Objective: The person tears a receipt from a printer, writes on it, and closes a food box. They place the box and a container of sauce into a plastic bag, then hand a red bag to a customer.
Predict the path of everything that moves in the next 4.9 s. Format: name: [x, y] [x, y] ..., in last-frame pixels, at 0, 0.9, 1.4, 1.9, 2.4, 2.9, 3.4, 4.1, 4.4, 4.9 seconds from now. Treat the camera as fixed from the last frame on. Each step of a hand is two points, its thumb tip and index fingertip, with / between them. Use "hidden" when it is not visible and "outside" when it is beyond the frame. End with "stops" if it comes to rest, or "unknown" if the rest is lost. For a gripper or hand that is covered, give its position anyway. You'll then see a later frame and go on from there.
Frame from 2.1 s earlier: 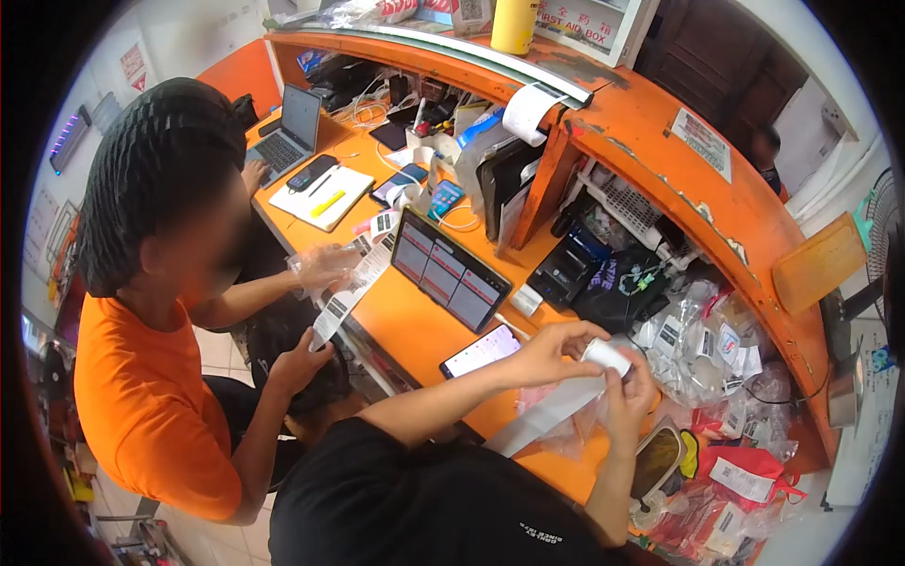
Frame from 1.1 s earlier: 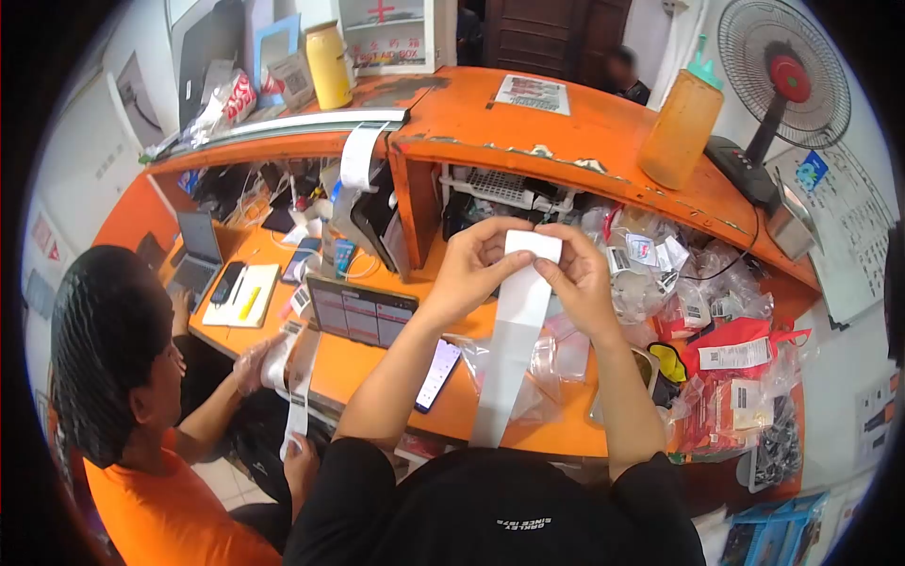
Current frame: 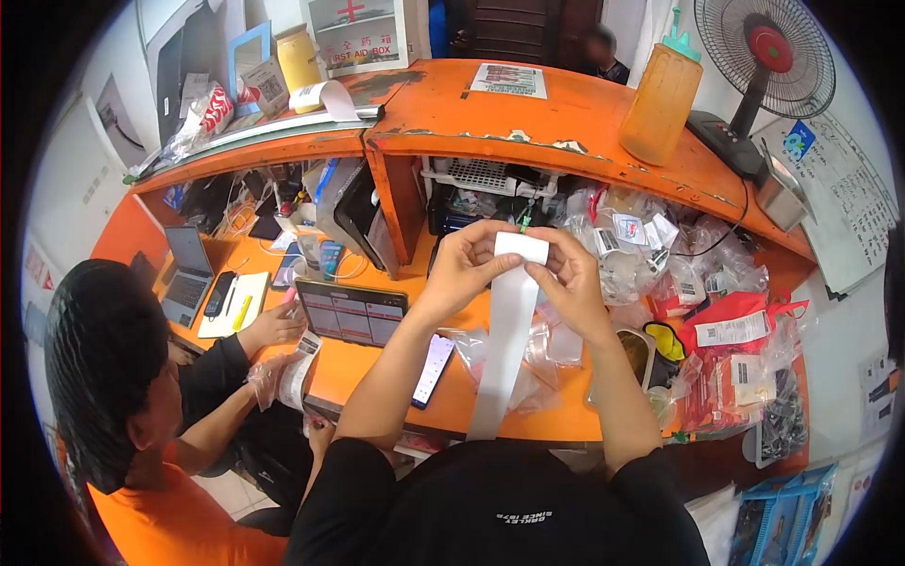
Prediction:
white receipt paper roll: [520, 248] [521, 258] [524, 255] [536, 260] [539, 257] [531, 253] [534, 262] [531, 258] [541, 254] [554, 263]
left hand: [518, 255]/[517, 227] [518, 271]/[518, 239] [528, 268]/[517, 241] [541, 273]/[531, 245] [545, 267]/[539, 242] [540, 264]/[530, 240] [538, 274]/[531, 248] [540, 271]/[538, 243] [547, 272]/[549, 228] [547, 278]/[548, 241]
right hand: [529, 258]/[531, 228] [529, 267]/[527, 241] [503, 275]/[556, 216] [515, 271]/[572, 216] [522, 273]/[567, 226] [521, 267]/[578, 216] [522, 271]/[562, 236] [548, 253]/[552, 233] [555, 257]/[559, 238] [563, 269]/[566, 245]

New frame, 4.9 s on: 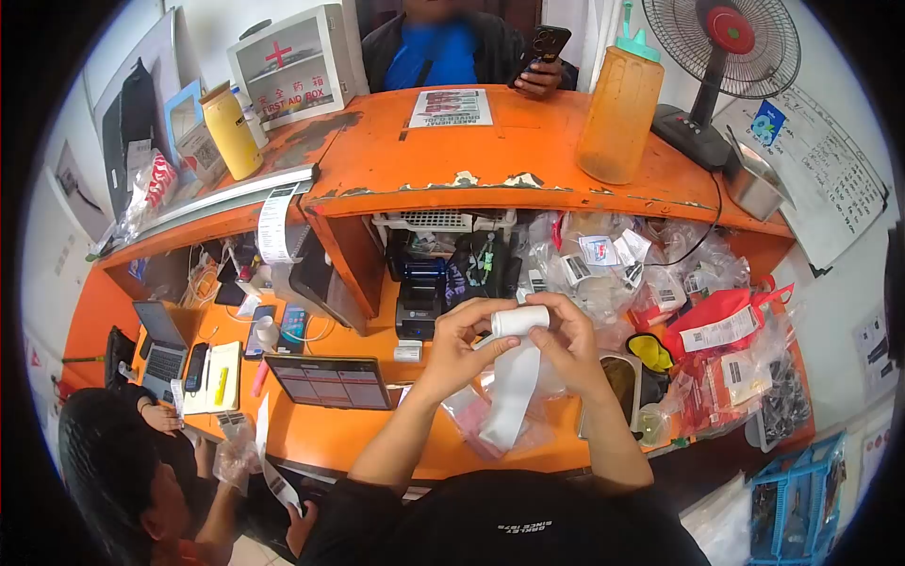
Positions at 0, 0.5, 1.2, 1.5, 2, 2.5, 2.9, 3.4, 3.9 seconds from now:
white receipt paper roll: [520, 321] [515, 327] [517, 332] [520, 342] [498, 338] [503, 338] [510, 348] [500, 350] [523, 359]
left hand: [515, 338]/[511, 298] [512, 350]/[513, 320] [511, 354]/[502, 324] [519, 355]/[509, 326] [496, 347]/[489, 320] [503, 349]/[497, 328] [509, 357]/[503, 336] [495, 359]/[489, 338] [519, 372]/[515, 348]
right hand: [530, 327]/[531, 299] [505, 345]/[533, 296] [502, 346]/[540, 298] [522, 342]/[536, 306] [699, 304]/[703, 293] [719, 287]/[724, 286] [714, 281]/[720, 284] [728, 267]/[730, 274] [767, 250]/[758, 247]

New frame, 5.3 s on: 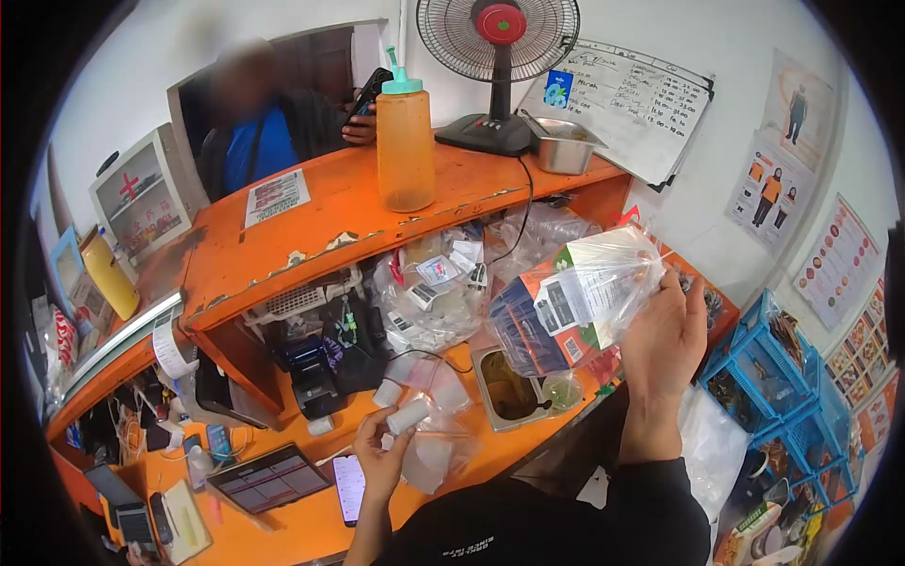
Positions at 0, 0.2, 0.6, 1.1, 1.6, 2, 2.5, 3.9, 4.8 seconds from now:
white receipt paper roll: [409, 416] [400, 416] [400, 413] [402, 415] [401, 417] [370, 419] [372, 427] [380, 418] [376, 416]
clear plastic bag of blue food boxes: [573, 303] [557, 302] [536, 306] [460, 328] [451, 332] [323, 226] [281, 174] [283, 148] [304, 147]
left hand: [411, 427]/[395, 406] [405, 427]/[389, 407] [403, 421]/[387, 403] [405, 427]/[389, 407] [406, 429]/[390, 409] [374, 428]/[356, 412] [375, 434]/[358, 419] [384, 426]/[367, 412] [381, 424]/[365, 411]
right hand: [704, 277]/[648, 244] [692, 278]/[629, 244] [668, 281]/[603, 250] [579, 376]/[538, 310] [574, 365]/[530, 307] [342, 90]/[333, 80] [279, 121]/[279, 107] [274, 185]/[275, 187] [296, 118]/[300, 113]

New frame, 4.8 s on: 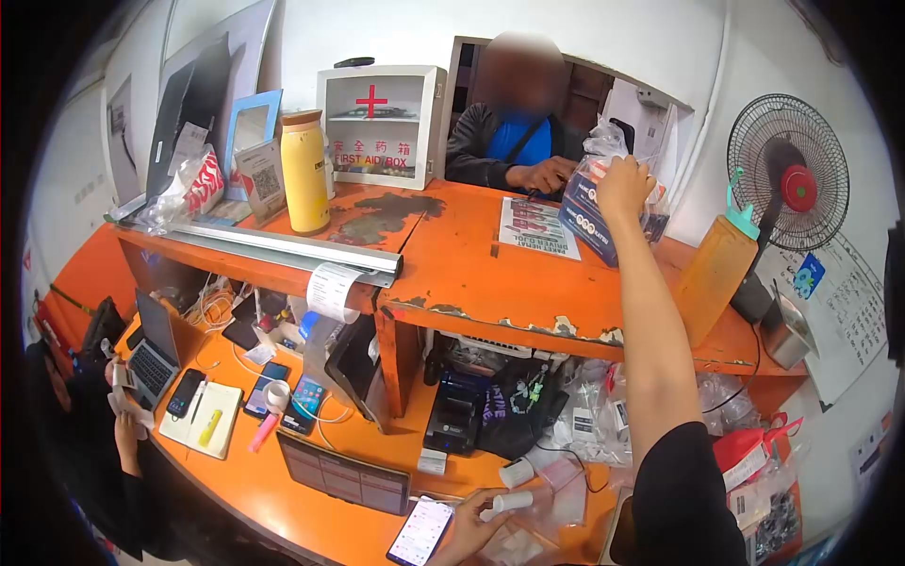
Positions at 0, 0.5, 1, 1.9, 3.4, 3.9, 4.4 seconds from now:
white receipt paper roll: [513, 501] [528, 502] [529, 499] [526, 501] [518, 515] [392, 554] [347, 529]
clear plastic bag of blue food boxes: [608, 205] [601, 218] [582, 228] [592, 229] [597, 209] stops
left hand: [513, 510]/[507, 490] [525, 509]/[523, 488] [527, 506]/[524, 485] [527, 507]/[523, 487] [520, 523]/[516, 501] [389, 562]/[378, 542] [350, 537]/[337, 523]
right hand: [610, 168]/[614, 165] [646, 175]/[637, 185] [573, 150]/[597, 142] [582, 176]/[561, 171] [592, 235]/[582, 189] [355, 476]/[355, 451] [350, 466]/[363, 450]

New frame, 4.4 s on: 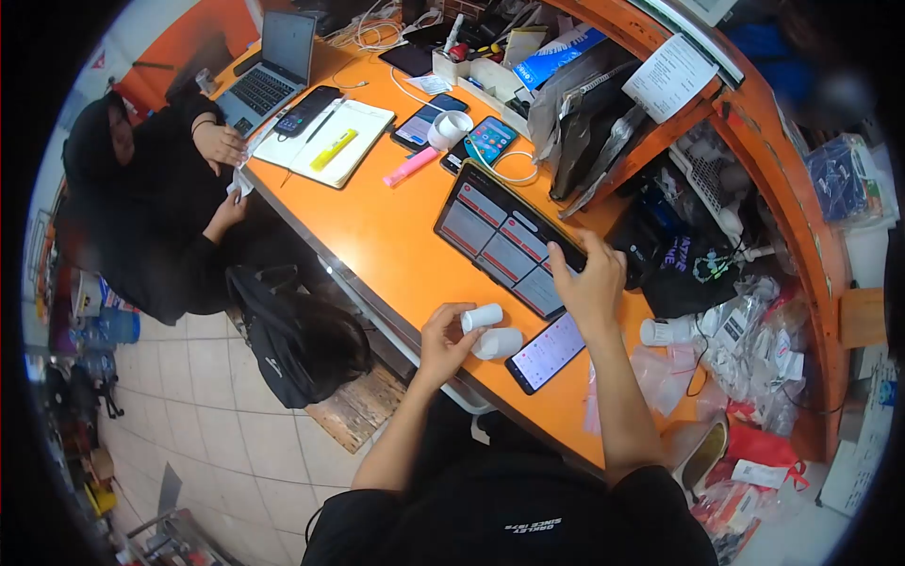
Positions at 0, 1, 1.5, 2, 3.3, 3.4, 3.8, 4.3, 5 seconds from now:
white receipt paper roll: [482, 317] [432, 380] [418, 376] [407, 368] [516, 447] [549, 470] [666, 488] [801, 436] [757, 360]
left hand: [480, 327]/[473, 306] [421, 390]/[426, 361] [411, 380]/[416, 361] [403, 373]/[403, 352] [505, 452]/[519, 428] [536, 475]/[555, 450] [658, 478]/[668, 461] [785, 436]/[804, 403] [746, 359]/[754, 331]
right hand: [558, 243]/[579, 231] [430, 386]/[436, 364] [418, 390]/[430, 361] [515, 317]/[527, 288] [514, 453]/[530, 431] [556, 468]/[571, 450] [657, 487]/[679, 471] [786, 429]/[803, 405] [742, 368]/[754, 345]

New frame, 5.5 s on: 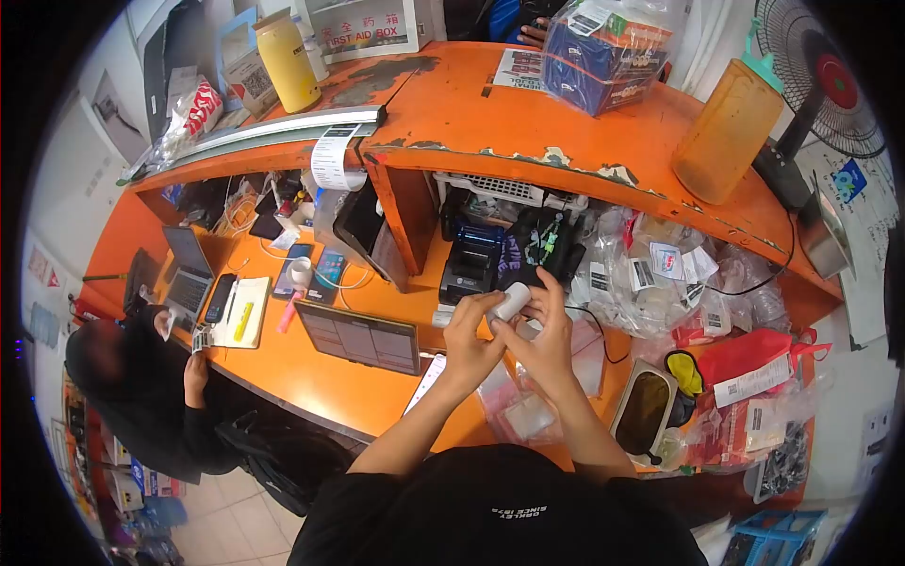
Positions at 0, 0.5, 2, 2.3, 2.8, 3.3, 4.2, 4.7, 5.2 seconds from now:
white receipt paper roll: [509, 303] [508, 308] [470, 255] [471, 258] [470, 257] hidden hidden hidden hidden
dark blue receipt printer lid: [479, 236] [479, 236] [479, 236] [479, 236] [476, 231] [471, 250] stops
left hand: [511, 318]/[501, 293] [507, 325]/[499, 295] [461, 264]/[439, 253] [460, 268]/[439, 258] [461, 270]/[441, 261] [460, 267]/[442, 259] [465, 324]/[465, 304] [525, 349]/[529, 336] [529, 414]/[545, 404]
right hand: [496, 323]/[536, 265] [494, 322]/[527, 275] [475, 255]/[477, 242] [475, 260]/[477, 250] [482, 236]/[480, 221] [482, 266]/[473, 247] [527, 365]/[527, 361] [530, 346]/[523, 325] [672, 224]/[682, 227]

